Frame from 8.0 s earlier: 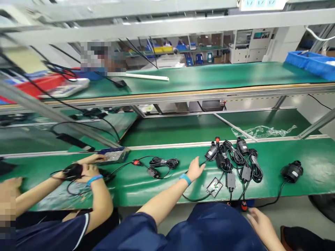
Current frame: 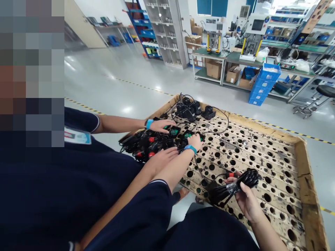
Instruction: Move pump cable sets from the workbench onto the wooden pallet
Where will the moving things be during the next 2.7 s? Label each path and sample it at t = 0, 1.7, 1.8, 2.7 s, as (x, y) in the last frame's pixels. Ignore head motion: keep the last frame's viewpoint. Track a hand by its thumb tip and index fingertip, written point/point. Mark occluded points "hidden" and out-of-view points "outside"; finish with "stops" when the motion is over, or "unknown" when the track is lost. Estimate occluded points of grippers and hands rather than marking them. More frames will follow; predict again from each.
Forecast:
black pump with coiled cable and adapter: (233, 185) (215, 202) (214, 201) (207, 195)
left hand: (204, 141)/(198, 137) (218, 184)/(218, 182) unknown
right hand: (242, 182)/(238, 172) (229, 225)/(216, 201) (236, 212)/(232, 185) (204, 165)/(204, 173)

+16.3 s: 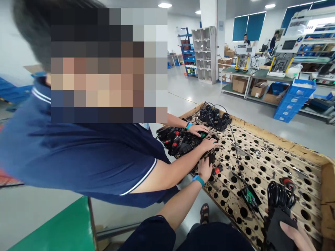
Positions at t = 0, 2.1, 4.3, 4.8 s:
black pump with coiled cable and adapter: (277, 206) (260, 216) (213, 175) (209, 175)
left hand: (210, 164)/(208, 158) (217, 150)/(224, 146) unknown

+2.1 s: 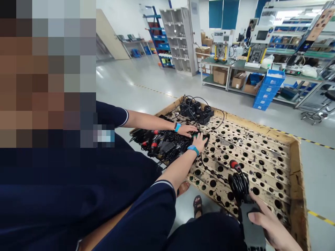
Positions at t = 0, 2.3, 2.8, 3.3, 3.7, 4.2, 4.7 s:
black pump with coiled cable and adapter: (243, 195) (198, 169) (195, 169) (197, 173) (190, 170) (195, 167) (199, 168)
right hand: (249, 210)/(245, 193) (211, 176)/(213, 175) (208, 174)/(201, 172) (195, 183)/(195, 182) (191, 176)/(186, 173) (211, 146)/(211, 142) (202, 148)/(204, 149)

